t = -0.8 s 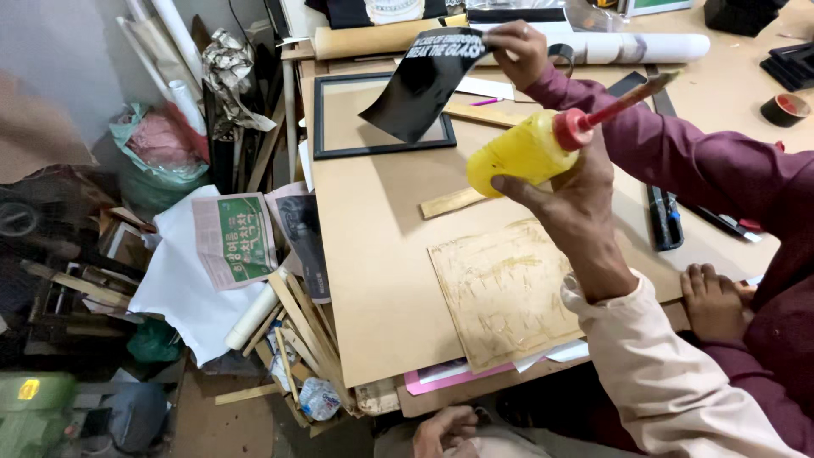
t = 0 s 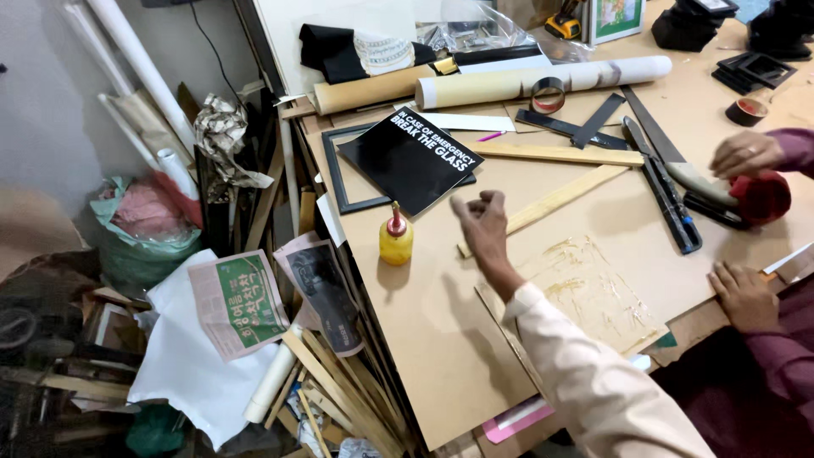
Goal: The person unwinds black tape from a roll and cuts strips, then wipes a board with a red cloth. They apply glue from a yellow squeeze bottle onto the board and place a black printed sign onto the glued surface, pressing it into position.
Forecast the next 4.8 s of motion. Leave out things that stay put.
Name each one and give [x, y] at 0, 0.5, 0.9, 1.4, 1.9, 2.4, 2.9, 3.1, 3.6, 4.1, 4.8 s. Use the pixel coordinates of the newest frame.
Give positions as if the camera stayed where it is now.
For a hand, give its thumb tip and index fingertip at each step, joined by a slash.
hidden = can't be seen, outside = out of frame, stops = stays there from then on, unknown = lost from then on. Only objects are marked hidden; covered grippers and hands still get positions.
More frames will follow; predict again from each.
black printed sign with white lettering: [410, 159] [407, 154] [497, 212] [598, 278] [576, 303] [578, 306] [574, 308] [572, 309] [569, 311] stops
right hand: [432, 193]/[470, 179] [435, 144]/[447, 148] unknown

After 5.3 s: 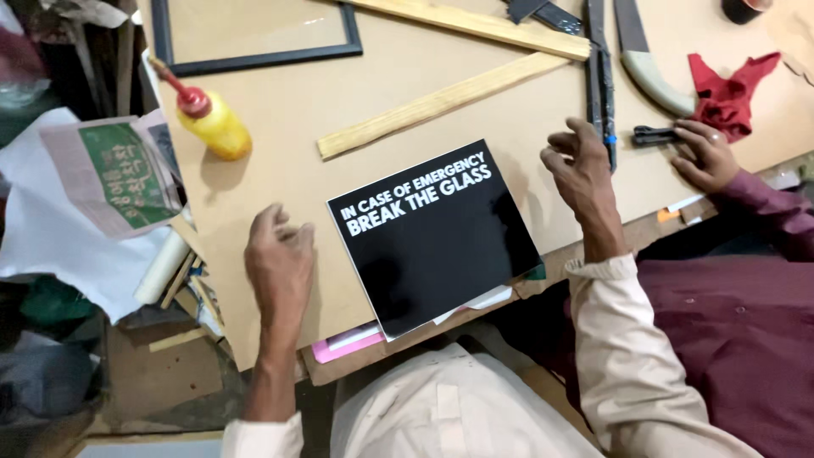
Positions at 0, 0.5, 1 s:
left hand: [314, 232]/[290, 211] [382, 329]/[354, 306] [372, 353]/[350, 327]
right hand: [536, 155]/[556, 121] [535, 255]/[545, 236] [532, 287]/[531, 272]

